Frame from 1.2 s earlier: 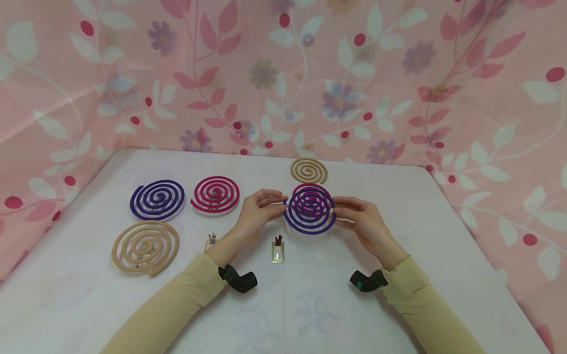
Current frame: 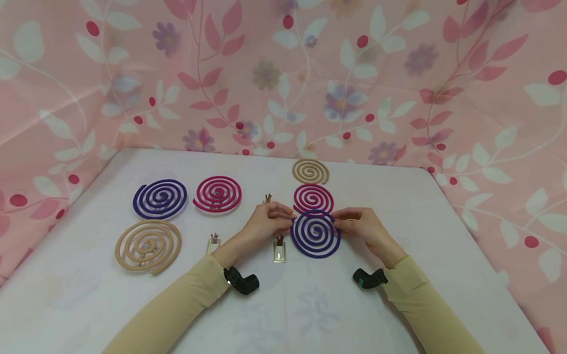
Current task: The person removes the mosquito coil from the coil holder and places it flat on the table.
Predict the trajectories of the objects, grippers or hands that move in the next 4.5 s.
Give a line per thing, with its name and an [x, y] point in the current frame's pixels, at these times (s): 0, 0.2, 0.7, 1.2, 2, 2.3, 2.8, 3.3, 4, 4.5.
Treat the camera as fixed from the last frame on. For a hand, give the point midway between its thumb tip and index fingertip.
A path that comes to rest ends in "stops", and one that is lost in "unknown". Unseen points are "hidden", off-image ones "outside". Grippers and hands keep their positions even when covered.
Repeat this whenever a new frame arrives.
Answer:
left hand: [290, 219] [290, 219] [290, 220] [289, 220] [291, 223] [290, 219] [249, 189] [203, 172] [180, 171] [182, 174]
right hand: [332, 221] [332, 222] [333, 224] [334, 226] [334, 226] [336, 217] [317, 188] [282, 162] [250, 157] [239, 167]

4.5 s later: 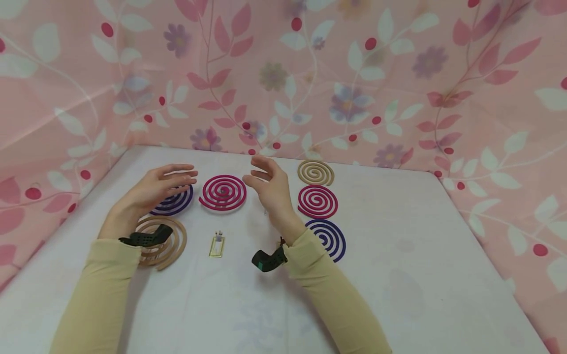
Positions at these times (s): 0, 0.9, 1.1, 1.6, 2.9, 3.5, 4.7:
magenta mosquito coil: [223, 192] [223, 192] [223, 192] [223, 192] [225, 181] [233, 178] [260, 170]
left hand: [189, 172] [198, 180] [199, 181] [201, 182] [201, 176] [207, 173] [234, 170]
right hand: [245, 166] [236, 192] [237, 195] [237, 194] [244, 184] [254, 177] [281, 167]

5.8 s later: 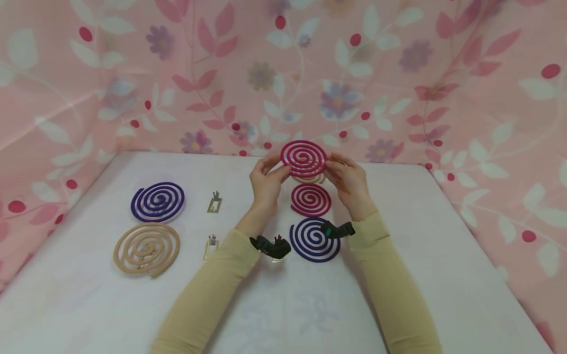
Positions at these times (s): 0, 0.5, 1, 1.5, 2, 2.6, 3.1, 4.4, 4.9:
magenta mosquito coil: [304, 158] [322, 153] [331, 150] [334, 156] [342, 165] [347, 174] stops
left hand: [282, 159] [301, 156] [312, 154] [314, 162] [325, 171] [333, 181] [335, 181] stops
right hand: [328, 156] [347, 151] [356, 151] [357, 155] [364, 163] [368, 173] stops

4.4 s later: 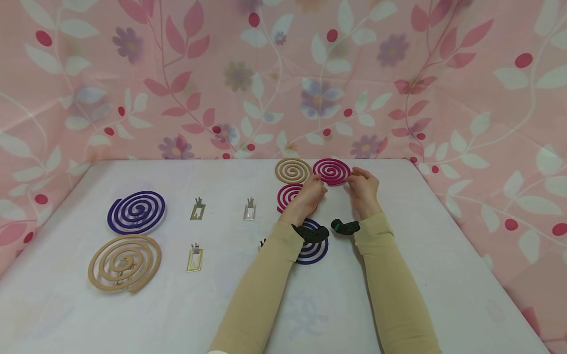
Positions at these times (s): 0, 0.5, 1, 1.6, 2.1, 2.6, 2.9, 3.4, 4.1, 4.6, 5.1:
right hand: [350, 173] [350, 171] [350, 169] [350, 169] [352, 164] [351, 148] [349, 143] [342, 137] [323, 137] [306, 144] [287, 152]

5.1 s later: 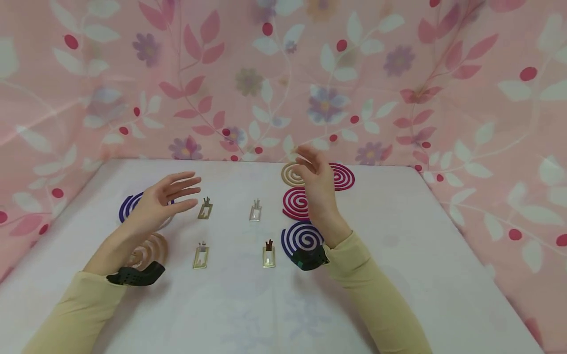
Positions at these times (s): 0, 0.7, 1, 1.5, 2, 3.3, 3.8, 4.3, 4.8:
beige mosquito coil: [140, 255] [140, 255] [140, 255] [140, 255] [133, 259] [133, 257] [131, 256] [139, 244] [151, 233]
left hand: [192, 188] [116, 203] [109, 213] [103, 241] [105, 241] [113, 245] [112, 243] [117, 234] [128, 224]
right hand: [294, 156] [215, 167] [186, 186] [161, 226] [153, 252] [154, 257] [153, 255] [160, 240] [173, 224]

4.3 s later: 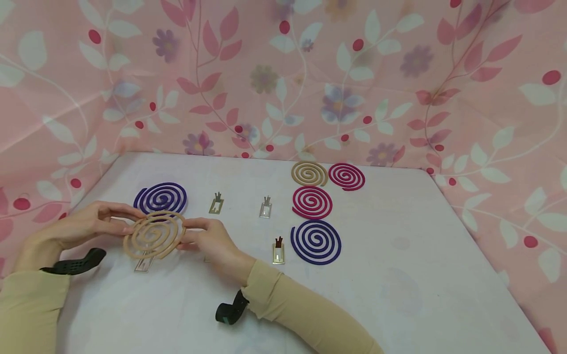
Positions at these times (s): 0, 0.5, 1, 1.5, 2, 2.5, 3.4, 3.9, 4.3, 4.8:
beige mosquito coil: [154, 235] [165, 225] [178, 215] [194, 205] [206, 200] [227, 203] [260, 211] [280, 207] [295, 204] [315, 195]
left hand: [132, 225] [143, 215] [154, 208] [168, 200] [180, 196] [201, 198] [234, 205] [255, 200] [269, 195] [291, 184]
right hand: [174, 232] [187, 217] [200, 208] [215, 194] [227, 191] [248, 194] [281, 201] [301, 199] [315, 194] [335, 183]

